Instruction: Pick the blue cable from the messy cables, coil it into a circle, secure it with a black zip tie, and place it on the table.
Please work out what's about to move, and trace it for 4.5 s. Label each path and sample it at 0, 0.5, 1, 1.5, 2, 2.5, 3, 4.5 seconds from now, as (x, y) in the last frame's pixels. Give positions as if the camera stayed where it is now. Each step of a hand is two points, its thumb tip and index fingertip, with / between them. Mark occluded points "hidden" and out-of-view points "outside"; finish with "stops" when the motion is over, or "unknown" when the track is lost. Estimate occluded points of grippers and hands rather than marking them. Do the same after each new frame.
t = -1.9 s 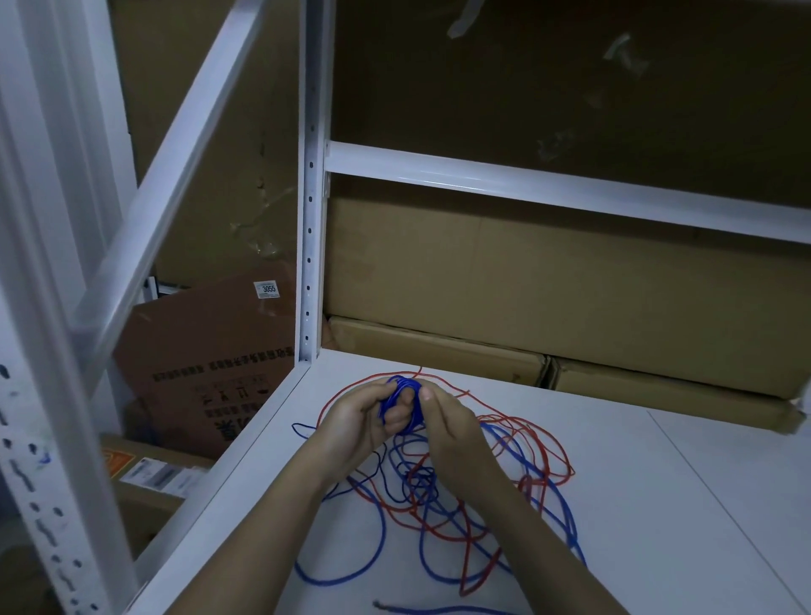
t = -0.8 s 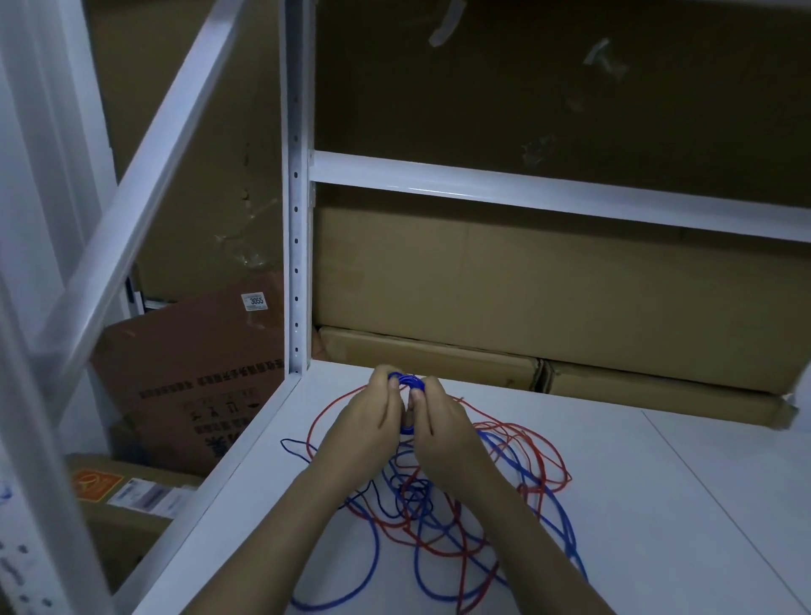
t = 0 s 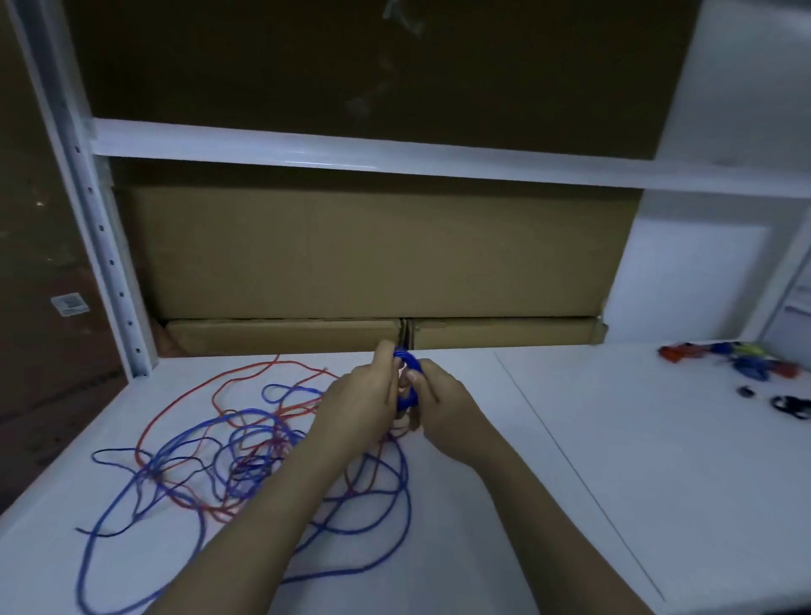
dark blue coiled cable: (407, 379) (691, 436) outside outside outside outside outside (806, 408)
black strap tie: hidden outside outside outside outside outside outside (787, 382)
left hand: (399, 375)/(396, 360) (691, 419)/(686, 434) outside outside outside outside outside (793, 389)/(792, 377)
right hand: (411, 369)/(400, 388) (701, 428)/(699, 443) outside outside outside/(808, 376) outside outside (809, 390)/(782, 395)

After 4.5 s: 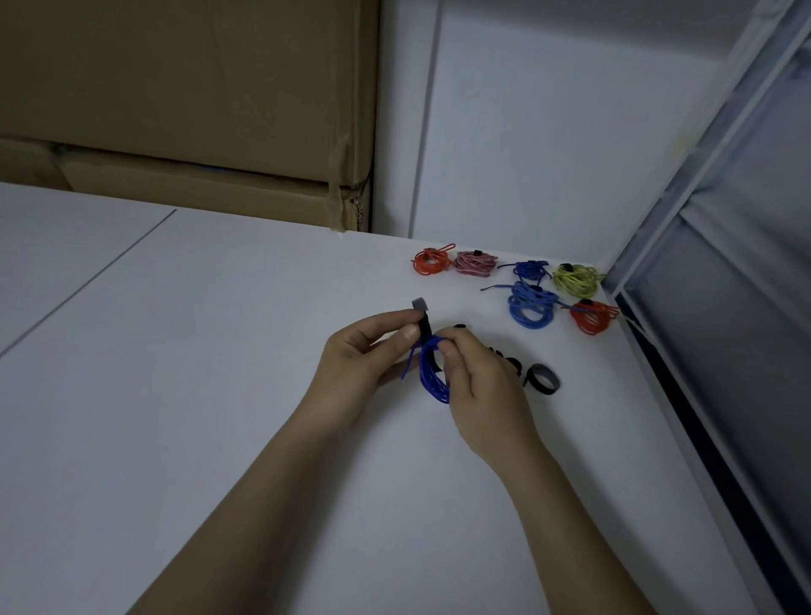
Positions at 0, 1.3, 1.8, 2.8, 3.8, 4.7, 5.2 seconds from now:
dark blue coiled cable: (433, 370) (424, 382) (436, 389) (438, 395) (427, 375) (439, 386) (429, 395)
black strap tie: (422, 321) (420, 328) (433, 336) (444, 360) (431, 351) (441, 362) (424, 351)
left hand: (414, 334)/(426, 315) (417, 347)/(423, 318) (428, 350)/(435, 324) (435, 349)/(429, 332) (430, 355)/(433, 339) (417, 367)/(443, 348) (416, 352)/(429, 354)
right hand: (445, 342)/(424, 342) (432, 349)/(435, 351) (435, 364)/(441, 340) (440, 362)/(438, 349) (441, 357)/(433, 338) (451, 358)/(442, 350) (433, 374)/(421, 372)

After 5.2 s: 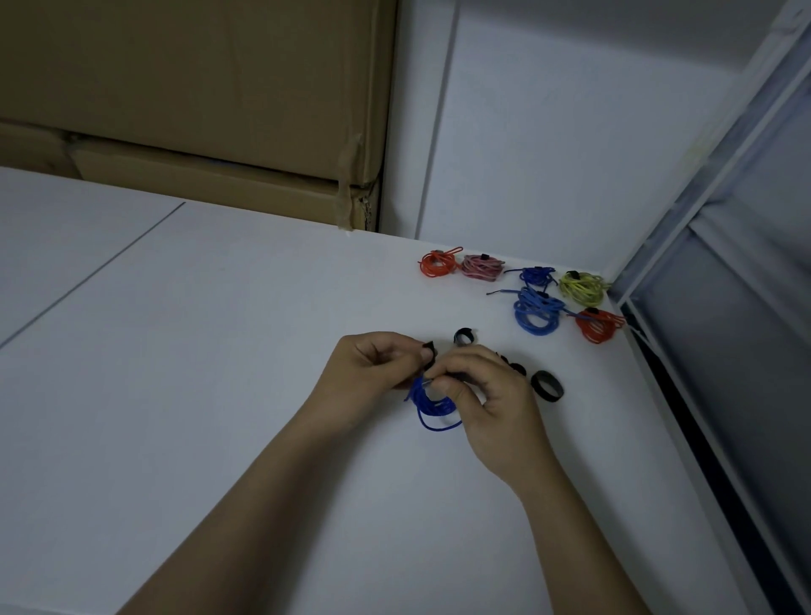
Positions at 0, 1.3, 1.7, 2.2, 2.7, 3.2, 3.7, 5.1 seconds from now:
dark blue coiled cable: (435, 398) (502, 358) (492, 287) (485, 305) (490, 306) (490, 306) hidden hidden
black strap tie: (430, 354) (489, 330) hidden hidden hidden hidden hidden hidden
left hand: (422, 354)/(435, 356) (487, 334)/(491, 329) (483, 264)/(498, 254) (492, 282)/(482, 287) (487, 266)/(478, 246) (57, 231)/(11, 176) outside outside
right hand: (438, 377)/(427, 375) (514, 342)/(506, 315) (545, 303)/(543, 283) (542, 311)/(529, 303) (546, 299)/(540, 277) (274, 238)/(288, 200) outside outside

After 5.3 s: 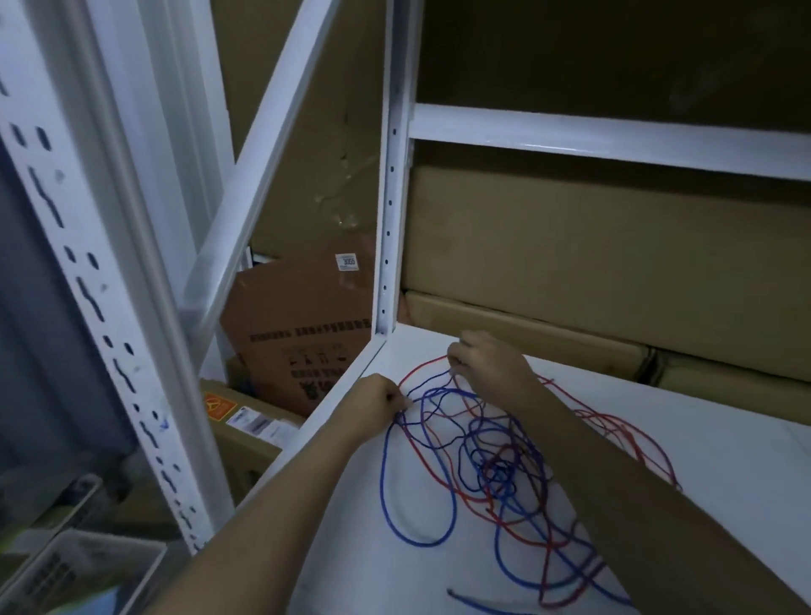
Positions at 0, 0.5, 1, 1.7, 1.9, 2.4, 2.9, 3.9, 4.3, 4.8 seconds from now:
thin dark blue cable: (482, 457) (483, 455) (482, 446) (503, 420) (505, 406) (514, 411) (493, 442) (488, 456) stops
left hand: (408, 398)/(395, 415) (432, 353)/(429, 358) (457, 338)/(444, 349) (492, 183)/(510, 201) (520, 184)/(532, 205) (550, 170)/(568, 197) (509, 248)/(518, 240) (480, 313)/(503, 333) (474, 286)/(494, 286) (511, 349)/(518, 378)
right hand: (452, 363)/(459, 364) (493, 346)/(485, 339) (444, 353)/(437, 362) (536, 337)/(533, 350) (555, 282)/(551, 298) (610, 179)/(599, 185) (519, 336)/(509, 351) (494, 331)/(482, 342) (486, 384)/(475, 398) (538, 354)/(523, 366)

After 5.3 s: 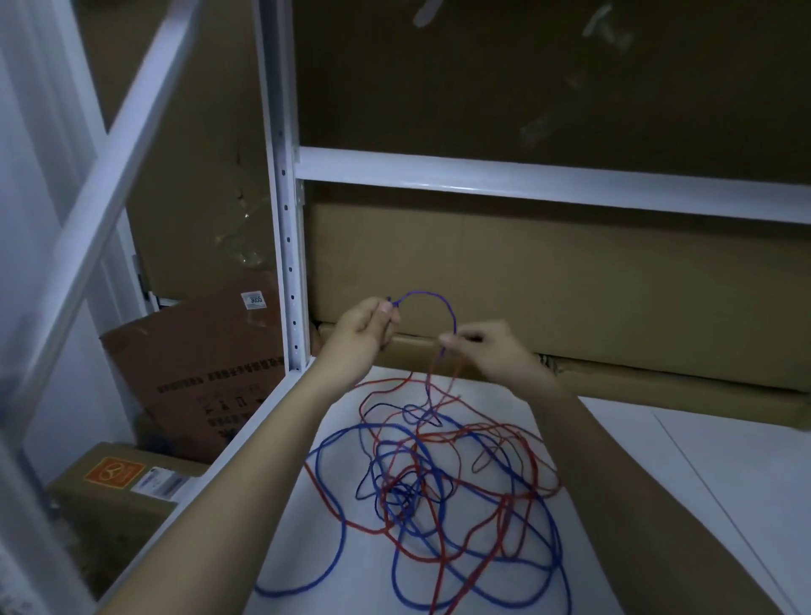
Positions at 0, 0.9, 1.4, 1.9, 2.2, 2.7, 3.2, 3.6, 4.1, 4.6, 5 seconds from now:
thin dark blue cable: (405, 459) (406, 426) (397, 454) (392, 455) (390, 458) (389, 448) (387, 452) (389, 445) (380, 466) (392, 459) (395, 457)
left hand: (385, 300)/(397, 324) (397, 214)/(411, 236) (385, 263)/(405, 259) (386, 344)/(401, 366) (381, 365)/(392, 384) (366, 337)/(383, 354) (360, 325)/(373, 342) (358, 308)/(370, 327) (351, 328)/(369, 337) (379, 370)/(382, 388) (364, 337)/(362, 361)
right hand: (440, 335)/(440, 354) (450, 166)/(438, 189) (397, 344)/(398, 359) (408, 329)/(404, 333) (395, 346)/(382, 352) (397, 338)/(388, 364) (385, 339)/(375, 349) (404, 316)/(395, 323) (360, 408)/(357, 413) (401, 377)/(394, 384) (407, 370)/(405, 372)

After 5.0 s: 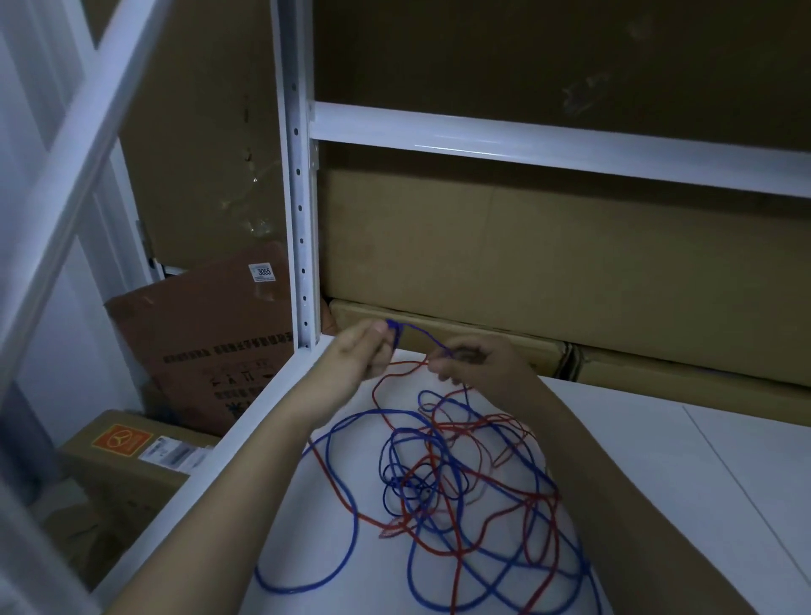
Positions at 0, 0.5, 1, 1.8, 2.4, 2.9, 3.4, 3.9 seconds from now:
thin dark blue cable: (416, 457) (426, 423) (453, 338) (432, 248) (438, 364) (415, 386) (383, 440) (407, 443)
left hand: (384, 321)/(383, 350) (371, 277)/(390, 293) (400, 191)/(420, 204) (398, 142)/(424, 143) (433, 272)/(446, 296) (411, 293)/(418, 324) (351, 306)/(372, 320) (390, 364)/(391, 393)
right hand: (430, 360)/(429, 362) (468, 324)/(474, 340) (477, 181)/(477, 193) (439, 257)/(443, 273) (457, 272)/(447, 277) (434, 299)/(418, 307) (381, 385)/(366, 396) (413, 382)/(409, 391)

